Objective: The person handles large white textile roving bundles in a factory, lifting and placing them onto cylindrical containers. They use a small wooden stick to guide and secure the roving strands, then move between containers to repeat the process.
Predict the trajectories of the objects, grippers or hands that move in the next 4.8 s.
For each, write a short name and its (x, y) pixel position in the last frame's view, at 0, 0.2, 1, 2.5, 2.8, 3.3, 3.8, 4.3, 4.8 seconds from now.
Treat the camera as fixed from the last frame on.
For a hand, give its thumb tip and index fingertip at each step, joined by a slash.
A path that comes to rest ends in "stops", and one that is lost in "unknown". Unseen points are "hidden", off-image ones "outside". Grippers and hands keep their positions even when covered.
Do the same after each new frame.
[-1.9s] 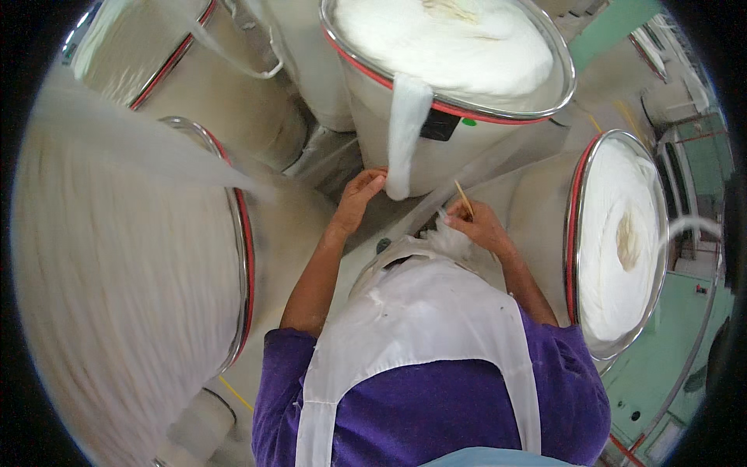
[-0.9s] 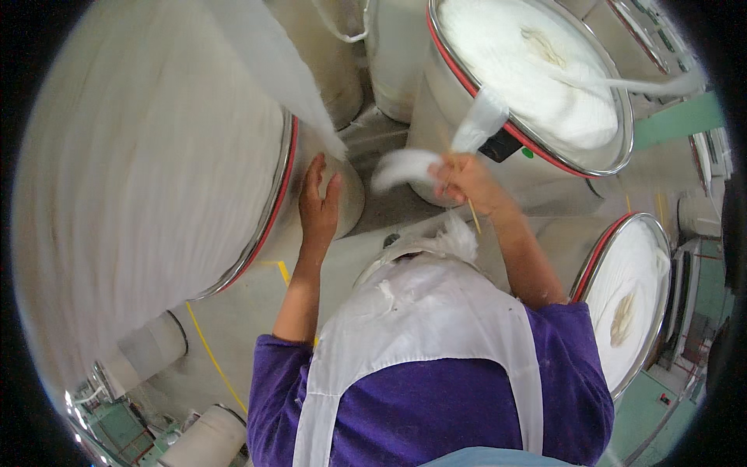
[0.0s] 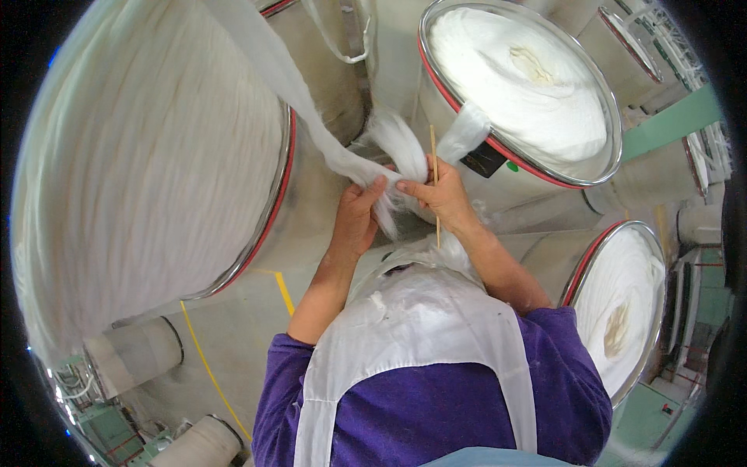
small wooden stick: (435, 184) (444, 178) (477, 139) (428, 106) (460, 102) (479, 89) (484, 90) (385, 134) (497, 217)
short white roving strand: (434, 158) (436, 155) (429, 166) (484, 202) (489, 175) (477, 193) (494, 166) (443, 239) (366, 270)
long white roving strand: (298, 99) (281, 95) (288, 60) (312, 40) (334, 42) (328, 44) (328, 28) (275, 125) (324, 123)
left hand: (379, 179)/(386, 168) (363, 173)/(375, 166) (384, 157)/(382, 130) (452, 197)/(457, 181) (464, 186)/(477, 174) (463, 181)/(476, 180) (470, 169)/(480, 187) (364, 257)/(380, 247) (287, 350)/(282, 330)
right hand: (399, 183)/(407, 170) (406, 174)/(415, 173) (460, 111)/(425, 124) (451, 175)/(425, 143) (455, 162)/(452, 139) (458, 138)/(456, 125) (469, 118)/(476, 106) (394, 161)/(371, 167) (502, 191)/(451, 175)

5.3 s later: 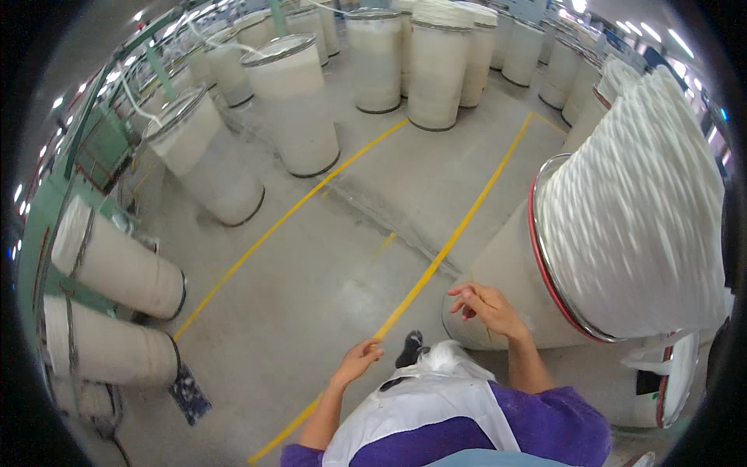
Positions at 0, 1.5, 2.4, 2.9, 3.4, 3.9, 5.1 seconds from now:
small wooden stick: (481, 306) hidden hidden (548, 127) (535, 113) hidden (515, 94)
red-rimmed can heaped with white roving: hidden (609, 123) (609, 123) (609, 123) (614, 122) (615, 125) (622, 142)
left hand: (379, 354)/(375, 344) (385, 116)/(385, 118) (477, 82)/(477, 83) (536, 95)/(538, 98) (619, 100)/(621, 99) (621, 103)/(621, 102) (604, 88)/(603, 87)
right hand: (468, 290)/(454, 295) (475, 187)/(469, 193) (505, 135)/(503, 141) (553, 124)/(549, 128) (539, 113)/(533, 114) (532, 102)/(527, 104) (518, 96)/(515, 98)

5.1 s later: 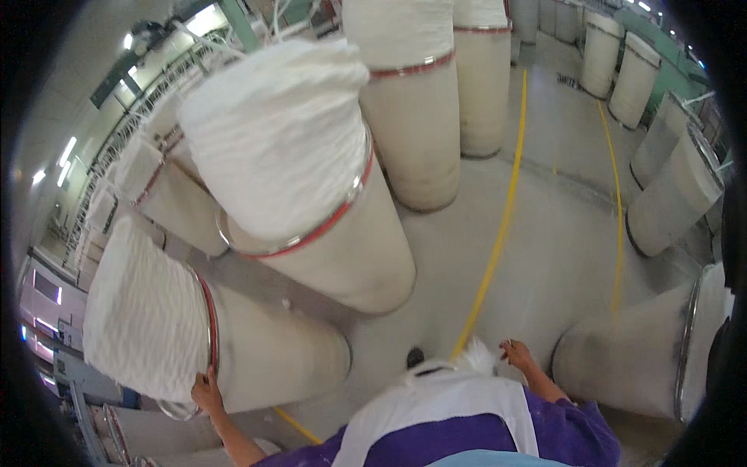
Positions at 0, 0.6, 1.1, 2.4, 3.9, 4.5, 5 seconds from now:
small wooden stick: (509, 353) (543, 367) (548, 371) hidden hidden hidden hidden
red-rimmed can heaped with white roving: (216, 330) (224, 343) (230, 355) (226, 345) (264, 310) (329, 303) (381, 284)
left hand: (210, 367)/(206, 383) (231, 410)/(224, 419) (277, 413)/(268, 426) (277, 370)/(266, 377) (284, 466)/(277, 462) (252, 437)/(248, 432) (242, 393)/(239, 388)
right hand: (505, 343)/(504, 349) (533, 350)/(530, 356) (540, 354)/(537, 362) (515, 381)/(514, 373) (368, 442)/(364, 433) (411, 427)/(405, 414) (445, 418)/(442, 405)

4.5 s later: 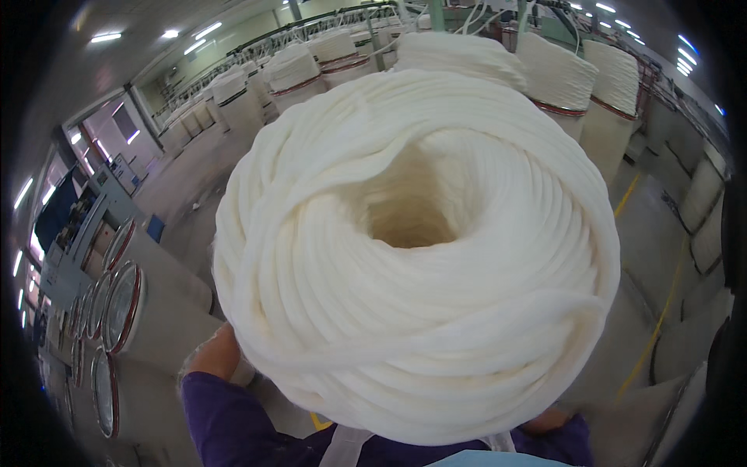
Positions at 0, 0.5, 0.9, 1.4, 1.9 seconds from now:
red-rimmed can heaped with white roving: (414, 263) (472, 268) (502, 264) (576, 261) (573, 290)
left hand: (280, 317)/(280, 310) (303, 274)/(305, 269) (333, 247)/(335, 242) (450, 266)/(458, 262) (512, 267)/(522, 257)
right hand: (477, 360)/(474, 348) (507, 366)/(506, 357) (527, 368)/(526, 360) (538, 372)/(538, 366) (570, 344)/(579, 334)

